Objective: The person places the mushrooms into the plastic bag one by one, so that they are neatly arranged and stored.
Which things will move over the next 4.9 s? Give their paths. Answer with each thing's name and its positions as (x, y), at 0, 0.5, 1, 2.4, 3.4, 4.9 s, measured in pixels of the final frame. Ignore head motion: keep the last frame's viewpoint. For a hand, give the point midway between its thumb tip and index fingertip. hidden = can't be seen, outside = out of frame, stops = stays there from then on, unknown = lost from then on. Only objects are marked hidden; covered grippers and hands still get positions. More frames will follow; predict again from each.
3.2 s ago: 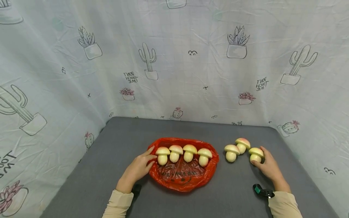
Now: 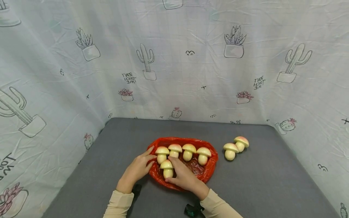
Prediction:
cream toy mushroom with pinkish cap: (230, 151) (230, 151) (230, 151) (230, 150) (230, 149) (187, 164)
right hand: (165, 169) (166, 168) (178, 158) (230, 150) (230, 150) (185, 164)

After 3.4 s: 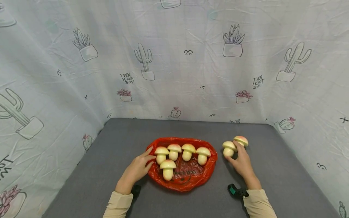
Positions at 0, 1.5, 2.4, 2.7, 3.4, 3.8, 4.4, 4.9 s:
cream toy mushroom with pinkish cap: (229, 149) (186, 164) (183, 168) stops
right hand: (229, 150) (185, 164) (181, 167) (184, 163) (212, 148) (234, 141) (241, 142) (242, 144)

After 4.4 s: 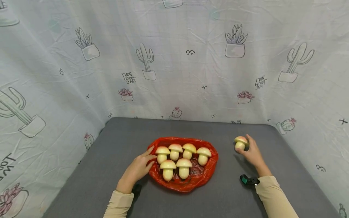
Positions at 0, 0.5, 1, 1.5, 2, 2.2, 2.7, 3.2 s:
cream toy mushroom with pinkish cap: (241, 143) (242, 143) (241, 145) (234, 143) (220, 148) (213, 152) (200, 162) (197, 167)
right hand: (242, 143) (244, 144) (243, 145) (235, 144) (220, 150) (213, 153) (199, 163) (196, 169)

